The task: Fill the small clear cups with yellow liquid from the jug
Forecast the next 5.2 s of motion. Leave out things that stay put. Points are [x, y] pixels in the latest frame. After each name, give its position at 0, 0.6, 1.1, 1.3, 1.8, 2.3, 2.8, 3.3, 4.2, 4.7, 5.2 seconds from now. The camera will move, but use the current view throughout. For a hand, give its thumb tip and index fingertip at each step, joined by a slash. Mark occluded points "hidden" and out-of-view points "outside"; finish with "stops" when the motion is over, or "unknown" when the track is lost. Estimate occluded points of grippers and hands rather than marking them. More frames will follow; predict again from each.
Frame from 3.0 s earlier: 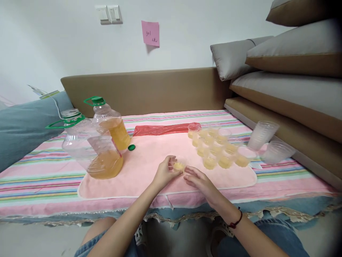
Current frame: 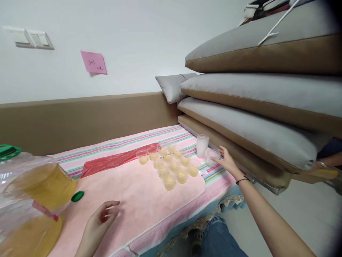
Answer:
small clear plastic cup: [213, 156] [213, 157] [214, 153] [213, 149] [141, 188] [140, 201] [137, 203] stops
uncapped clear jug with green handle: [24, 227] [24, 227] [24, 227] [24, 227] [24, 227] [24, 227] [24, 227] [11, 242] [130, 239] [180, 245] [178, 254]
left hand: [119, 210]/[117, 205] [123, 212]/[121, 207] [121, 214]/[120, 208] [117, 215]/[116, 209] [106, 213]/[110, 209] [89, 223]/[94, 217] outside outside outside/[114, 237] unknown
right hand: [214, 153]/[216, 147] [212, 154]/[220, 144] [211, 151]/[222, 138] [210, 147]/[222, 132] [142, 194]/[147, 165] [138, 209]/[144, 182] [69, 230]/[81, 195] outside/[41, 208] outside/[134, 207] outside/[182, 220] outside/[179, 228]

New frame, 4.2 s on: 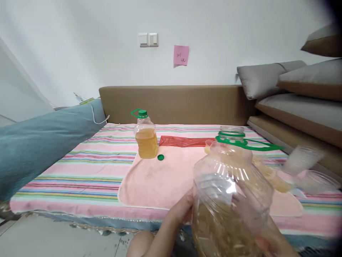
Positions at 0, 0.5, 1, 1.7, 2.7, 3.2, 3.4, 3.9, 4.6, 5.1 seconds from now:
uncapped clear jug with green handle: [231, 200] [288, 237] [297, 245] [295, 246] [295, 245] [295, 245] [298, 247] [300, 250] [301, 249] [299, 248]
right hand: [256, 242]/[234, 178] outside/[302, 216] outside/[328, 221] [313, 251]/[310, 206] [293, 243]/[278, 196] [291, 238]/[274, 193] [285, 232]/[270, 192] [284, 232]/[267, 191] [284, 228]/[266, 191] [285, 227]/[267, 191]

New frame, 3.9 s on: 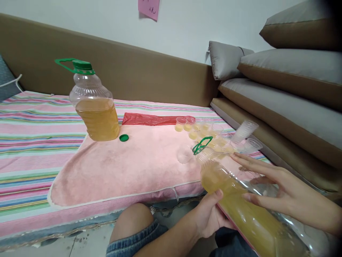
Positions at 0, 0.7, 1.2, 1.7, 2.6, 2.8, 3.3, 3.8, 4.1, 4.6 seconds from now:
right hand: [241, 192]/[229, 159] [240, 188]/[227, 159] [241, 187]/[227, 159] [242, 186]/[228, 158] [241, 187]/[227, 159] [241, 186]/[228, 160] [240, 184]/[227, 159] stops

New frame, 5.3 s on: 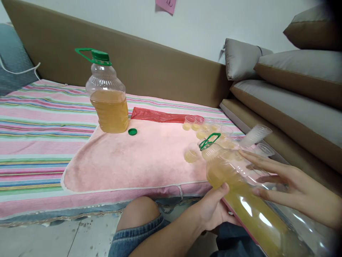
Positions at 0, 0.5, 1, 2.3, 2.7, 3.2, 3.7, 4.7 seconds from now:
small clear plastic cup: [191, 153] [191, 153] [191, 153] [191, 153] [191, 153] [193, 155] [190, 148] [191, 128]
uncapped clear jug with green handle: [253, 198] [253, 196] [199, 164] [96, 133] [98, 127] stops
left hand: [226, 186]/[245, 186] [228, 189]/[229, 175] [161, 164]/[171, 142] [79, 161]/[64, 155] [157, 160]/[159, 151] [194, 161]/[183, 144] [195, 149]/[186, 139] [197, 134]/[189, 126]
right hand: [252, 186]/[238, 157] [261, 194]/[267, 153] [201, 183]/[263, 143] [96, 155]/[115, 124] [189, 165]/[184, 162] [209, 157]/[203, 155] [214, 154]/[207, 153] [219, 148]/[211, 152]

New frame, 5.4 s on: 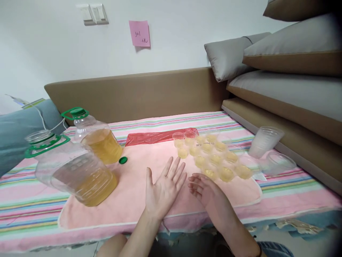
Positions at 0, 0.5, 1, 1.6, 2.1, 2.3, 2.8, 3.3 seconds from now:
left hand: [150, 166]/[172, 157] [166, 185]/[179, 168] [210, 227]/[220, 201] [217, 238]/[213, 240] [218, 238]/[219, 237] [218, 237]/[225, 236] [216, 237]/[223, 235] [212, 235]/[223, 234]
right hand: [201, 177]/[195, 176] [198, 187]/[185, 174] [195, 207]/[186, 193] [279, 151]/[282, 145] [281, 149]/[284, 142] [283, 149]/[287, 142] [276, 152]/[278, 146] [277, 149]/[278, 142]

